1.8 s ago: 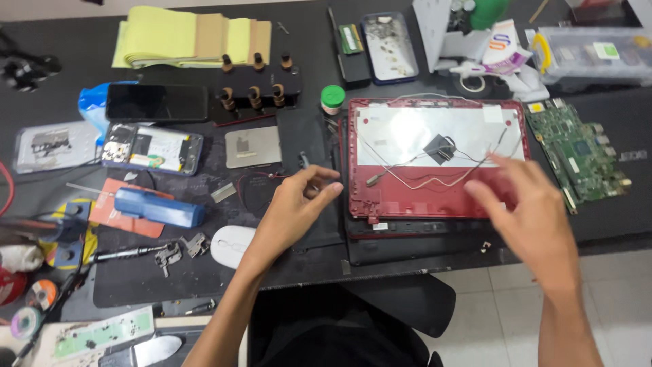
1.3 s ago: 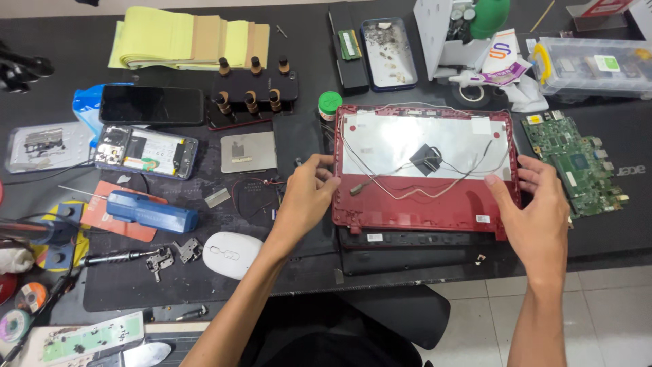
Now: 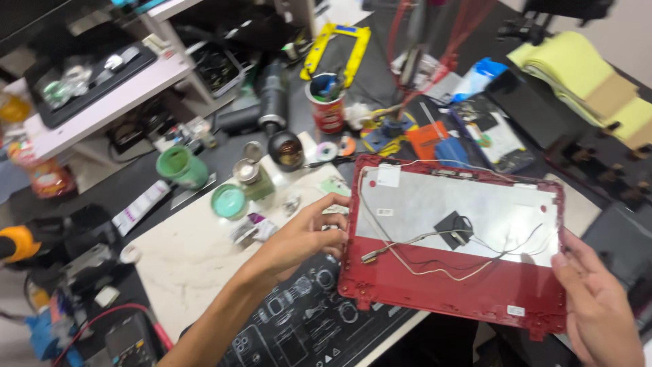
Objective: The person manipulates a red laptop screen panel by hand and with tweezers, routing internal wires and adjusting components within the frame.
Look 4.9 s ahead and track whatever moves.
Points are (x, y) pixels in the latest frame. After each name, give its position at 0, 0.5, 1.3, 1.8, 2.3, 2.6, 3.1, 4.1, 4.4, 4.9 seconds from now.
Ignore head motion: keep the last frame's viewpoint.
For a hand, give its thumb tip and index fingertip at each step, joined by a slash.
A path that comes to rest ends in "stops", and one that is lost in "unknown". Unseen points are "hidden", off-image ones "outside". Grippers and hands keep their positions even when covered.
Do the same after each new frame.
red laptop screen panel with wires: (453, 243) (356, 252) (244, 350) (234, 352) (257, 341) (273, 311) (277, 296) (276, 292) (267, 295) (264, 293)
metal tweezers: hidden hidden hidden hidden hidden hidden hidden (312, 70) (357, 68) (322, 180)
crumpled white and purple tube: (255, 229) (255, 229) (255, 229) (245, 228) (339, 151) (332, 154) (326, 164) stops
left hand: (346, 239)/(358, 211) (222, 236)/(244, 231) (213, 316)/(222, 292) (198, 324)/(209, 303) (240, 290)/(246, 269) (257, 257)/(258, 245) (258, 242)/(255, 232) (256, 229)/(264, 229) (254, 232)/(264, 228) (246, 236)/(256, 228)
right hand: (561, 260)/(557, 234) (455, 221)/(447, 198) (306, 275)/(296, 261) (250, 246)/(248, 221) (347, 170)/(351, 147) (340, 173)/(348, 148) (323, 121)/(326, 112) (325, 67)/(322, 67) (400, 72)/(389, 75) (335, 179)/(320, 183)

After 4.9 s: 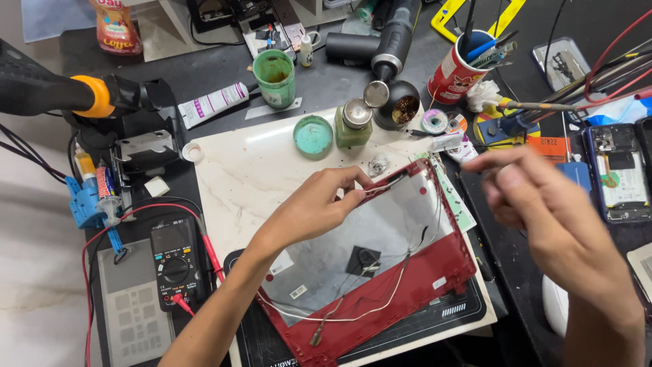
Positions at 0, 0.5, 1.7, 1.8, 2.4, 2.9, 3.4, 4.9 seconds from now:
red laptop screen panel with wires: (365, 261) (380, 255) (380, 256) (379, 256) (382, 256) (384, 255) (379, 254) (383, 259)
metal tweezers: (487, 172) (462, 183) (417, 181) (416, 181) (428, 182) (426, 182) (439, 178) (412, 186)
left hand: (362, 193)/(367, 188) (358, 199)/(360, 191) (355, 206)/(339, 205) (355, 207)/(339, 205) (351, 206)/(340, 201) (351, 200)/(353, 187) (357, 196)/(359, 189) (358, 194)/(355, 188)
right hand: (511, 179)/(478, 174) (465, 192)/(456, 185) (407, 187)/(395, 176) (406, 186)/(397, 176) (413, 189)/(408, 186) (408, 191)/(402, 187) (419, 184)/(423, 174) (398, 192)/(399, 184)

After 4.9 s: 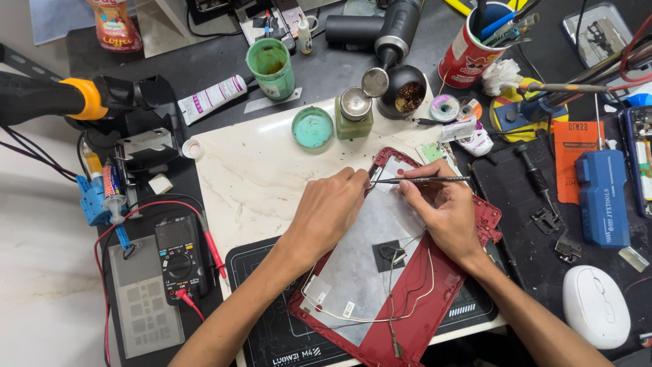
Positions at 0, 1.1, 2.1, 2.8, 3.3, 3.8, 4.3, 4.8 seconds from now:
metal tweezers: (420, 180) (422, 182) (420, 182) (422, 185) (416, 189) (412, 192) stops
left hand: (361, 190)/(358, 184) (366, 191)/(363, 182) (358, 199)/(362, 194) (348, 205)/(351, 203) (348, 212)/(351, 207) (340, 212)/(342, 214) (342, 211)/(343, 211) (338, 206)/(344, 208)
right hand: (405, 187)/(406, 178) (406, 188)/(408, 180) (405, 187)/(408, 181) (405, 191)/(408, 183) (400, 197)/(403, 192) (396, 200)/(399, 193) stops

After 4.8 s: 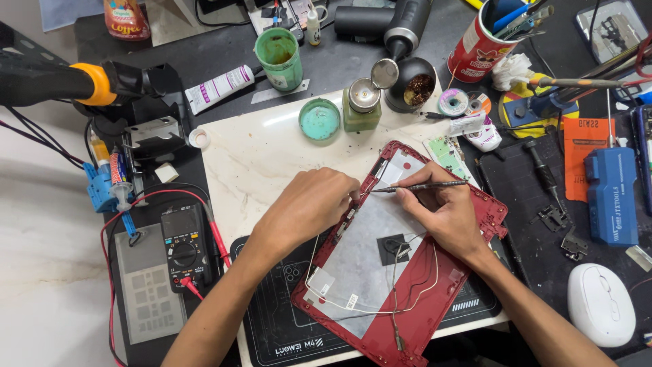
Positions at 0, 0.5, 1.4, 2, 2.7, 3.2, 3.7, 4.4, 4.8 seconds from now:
metal tweezers: (418, 187) (419, 186) (420, 186) (427, 180) (428, 179) (426, 180) (426, 179) (428, 175) (433, 173)
left hand: (344, 199)/(350, 201) (338, 209)/(343, 204) (344, 212)/(347, 211) (359, 194)/(353, 188) (361, 192)/(354, 184) (361, 192)/(351, 185) (365, 191)/(352, 180) (361, 193)/(361, 195) (364, 195)/(368, 193)
right hand: (401, 195)/(405, 189) (401, 194)/(406, 189) (401, 194)/(406, 188) (409, 186)/(414, 181) (411, 185)/(416, 179) (408, 187)/(410, 178) (408, 185)/(412, 180) (412, 181)/(416, 173) (417, 178)/(419, 171)

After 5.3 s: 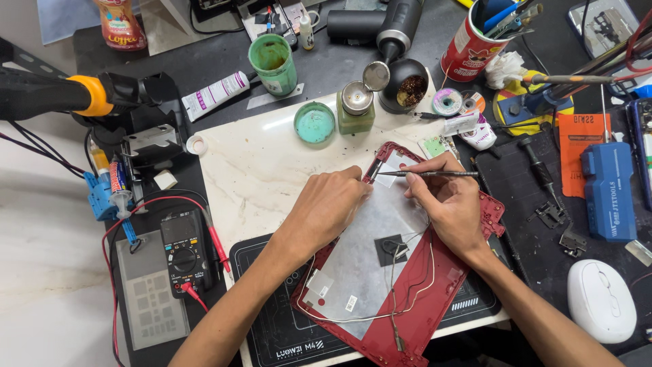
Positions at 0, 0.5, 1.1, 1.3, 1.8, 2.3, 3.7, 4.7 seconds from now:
red laptop screen panel with wires: (392, 252) (393, 253) (393, 252) (393, 253) (394, 252) (387, 266) (389, 275) (388, 278)
metal tweezers: (428, 173) (429, 173) (425, 173) (427, 171) (443, 158) (454, 164) (461, 173) (456, 177)
left hand: (358, 194)/(369, 190) (364, 197)/(366, 193) (370, 193)/(371, 187) (377, 195)/(369, 179) (376, 183)/(366, 143) (366, 197)/(371, 178) (374, 195)/(375, 191) (370, 194)/(364, 198)
right hand: (411, 177)/(410, 172) (412, 178)/(412, 172) (410, 179)/(408, 172) (411, 176)/(414, 170) (429, 162)/(436, 151) (436, 169)/(439, 159) (439, 179)/(444, 167) (433, 188)/(436, 182)

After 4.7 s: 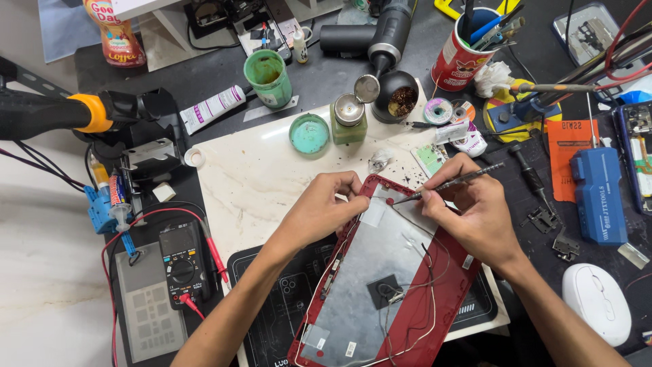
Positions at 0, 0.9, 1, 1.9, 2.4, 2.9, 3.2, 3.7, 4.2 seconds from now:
metal tweezers: (448, 185) (449, 184) (447, 184) (441, 183) (443, 182) (436, 186) (439, 185) (442, 184) (432, 190)
left hand: (365, 202)/(359, 206) (365, 203)/(358, 205) (366, 202)/(357, 206) (354, 184)/(355, 204) (365, 201)/(369, 196) (364, 200)/(369, 202) (365, 198)/(372, 204) (361, 208)/(371, 205) (364, 203)/(370, 204)
right hand: (426, 196)/(428, 190) (424, 196)/(430, 188) (424, 197)/(428, 189) (421, 193)/(423, 183) (421, 192)/(420, 182) (417, 196)/(416, 186) (420, 195)/(419, 186) (422, 193)/(420, 184) (416, 201)/(413, 190)

